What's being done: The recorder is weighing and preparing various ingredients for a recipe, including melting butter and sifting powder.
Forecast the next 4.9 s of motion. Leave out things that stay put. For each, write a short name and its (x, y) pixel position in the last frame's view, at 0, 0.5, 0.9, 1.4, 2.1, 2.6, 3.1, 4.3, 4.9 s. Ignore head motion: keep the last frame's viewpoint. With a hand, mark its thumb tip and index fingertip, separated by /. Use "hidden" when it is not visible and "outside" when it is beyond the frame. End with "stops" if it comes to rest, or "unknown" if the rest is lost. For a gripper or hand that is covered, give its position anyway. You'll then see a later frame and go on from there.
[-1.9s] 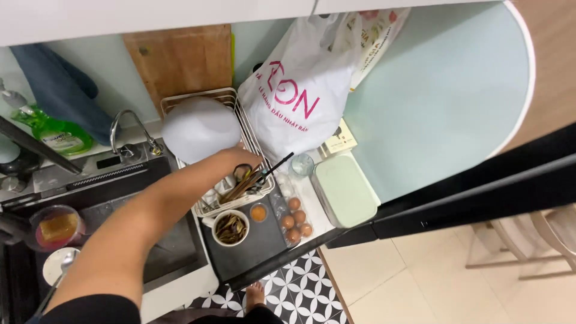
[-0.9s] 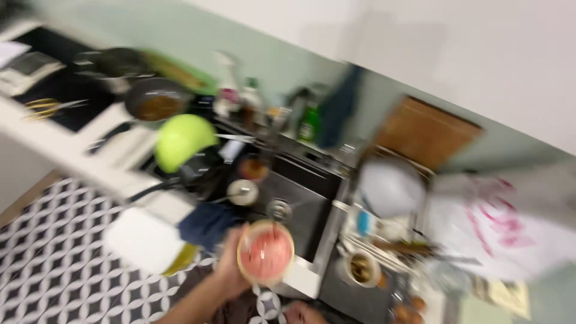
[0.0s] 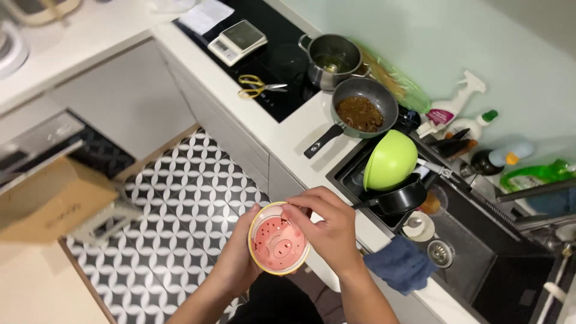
small watermelon-pattern bowl: (279, 238) (295, 197) (277, 156) (238, 78) (239, 22) stops
left hand: (254, 209)/(288, 217) (289, 167)/(306, 186) (269, 131)/(291, 155) (226, 57)/(243, 72) (228, 11)/(233, 22) (217, 54)/(225, 45) (219, 60)/(225, 50) outside outside
right hand: (288, 211)/(292, 201) (481, 262)/(488, 266) (405, 264)/(411, 269) (252, 88)/(256, 79) (246, 29)/(245, 31) (240, 58)/(237, 59) (239, 64)/(235, 66) outside outside

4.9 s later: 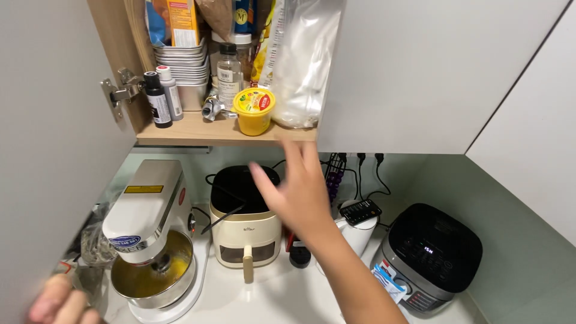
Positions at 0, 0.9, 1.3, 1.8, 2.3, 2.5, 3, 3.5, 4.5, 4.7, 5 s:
yellow margarine tub: (254, 115) outside outside hidden hidden hidden hidden hidden hidden hidden hidden
yellow oval margarine lid: (254, 100) outside outside hidden outside outside hidden hidden hidden hidden outside
left hand: (41, 306)/(45, 310) outside outside outside outside outside unknown
right hand: (255, 171)/(277, 142) outside outside outside unknown

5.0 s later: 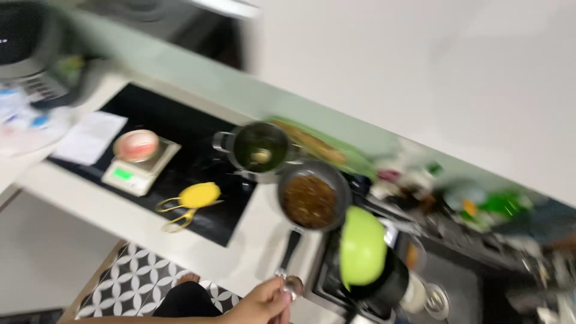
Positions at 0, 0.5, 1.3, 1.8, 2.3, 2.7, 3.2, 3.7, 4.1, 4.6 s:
yellow margarine tub: (367, 310) (261, 236) (129, 162) (98, 153) (64, 135) (49, 134) (56, 143) (175, 160) (148, 146) (148, 146)
small metal spoon: (292, 286) (184, 229) (54, 154) (29, 133) (18, 126) (25, 138) (45, 156) (73, 129) (91, 138) (89, 128)
left hand: (285, 291)/(285, 292) (167, 240)/(182, 238) (33, 166)/(44, 162) outside/(3, 143) outside outside (31, 151)/(50, 162) (53, 131)/(68, 132) (82, 157)/(87, 137) (77, 144)/(80, 134)

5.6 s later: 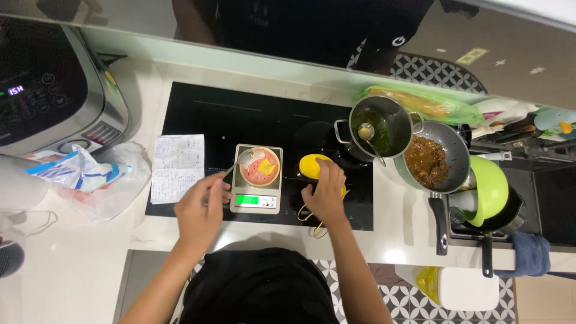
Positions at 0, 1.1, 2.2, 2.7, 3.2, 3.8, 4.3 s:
yellow margarine tub: (314, 167) (303, 190) (299, 194) (295, 196) (293, 199) (283, 198) (319, 168)
small metal spoon: (235, 165) (289, 204) (283, 214) (283, 212) (298, 218) (274, 215) (229, 181)
left hand: (220, 182)/(222, 174) (270, 240)/(271, 224) (262, 241)/(267, 225) (261, 232)/(269, 222) (288, 260)/(290, 234) (256, 220)/(265, 220) (205, 181)/(219, 183)
right hand: (308, 186)/(317, 158) (290, 203)/(340, 173) (293, 202)/(326, 178) (283, 209)/(326, 171) (282, 213)/(326, 179) (281, 213)/(300, 171) (308, 174)/(336, 160)

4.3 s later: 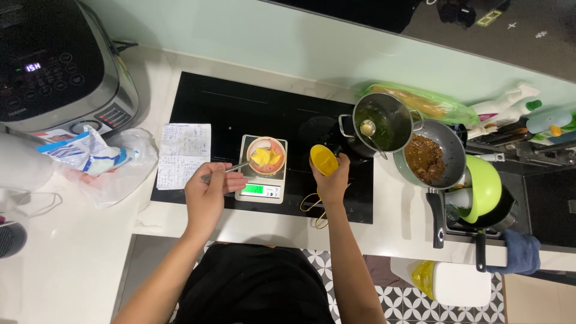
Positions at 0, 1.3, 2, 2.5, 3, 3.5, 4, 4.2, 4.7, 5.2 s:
yellow margarine tub: (324, 160) (328, 160) (322, 162) (317, 166) (305, 180) (306, 183) (315, 161) (325, 156) stops
small metal spoon: (241, 166) (258, 153) (244, 147) (250, 156) (306, 192) (306, 200) (281, 173) (245, 163) (239, 160) (238, 163)
left hand: (219, 164)/(230, 168) (237, 158)/(241, 157) (225, 159)/(229, 156) (222, 177)/(228, 167) (296, 237)/(300, 214) (298, 234)/(301, 214) (257, 175)/(269, 175) (222, 162)/(234, 165) (219, 160)/(228, 162) (212, 155)/(221, 161)
right hand: (312, 166)/(340, 153) (274, 177)/(267, 155) (314, 178)/(337, 148) (309, 178)/(340, 152) (292, 197)/(336, 170) (302, 197)/(339, 170) (304, 176)/(335, 151) (315, 161)/(345, 149) (261, 187)/(261, 162) (267, 172)/(262, 152)

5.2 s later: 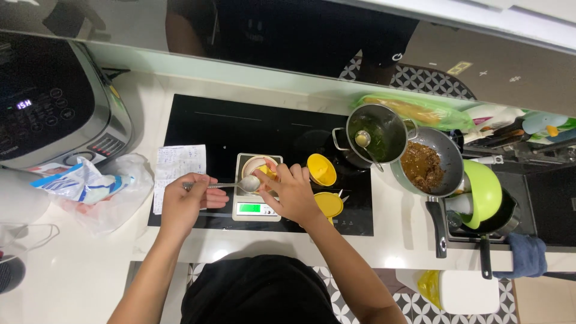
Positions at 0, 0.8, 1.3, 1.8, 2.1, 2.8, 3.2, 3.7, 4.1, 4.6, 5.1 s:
small metal spoon: (230, 185) (251, 173) (244, 171) (318, 177) (321, 177) (382, 206) hidden hidden hidden hidden hidden
left hand: (204, 177)/(215, 182) (242, 180)/(245, 177) (231, 175)/(236, 177) (308, 182)/(313, 178) (316, 173)/(308, 163) (444, 281)/(439, 275) (557, 258)/(549, 243) (509, 177)/(515, 156) outside outside (481, 179)/(476, 172)
right hand: (261, 191)/(255, 171) (269, 196)/(261, 175) (288, 195)/(287, 175) (358, 243)/(336, 222) (387, 295)/(367, 269) outside outside outside outside (561, 195)/(559, 194) (560, 201)/(563, 203)

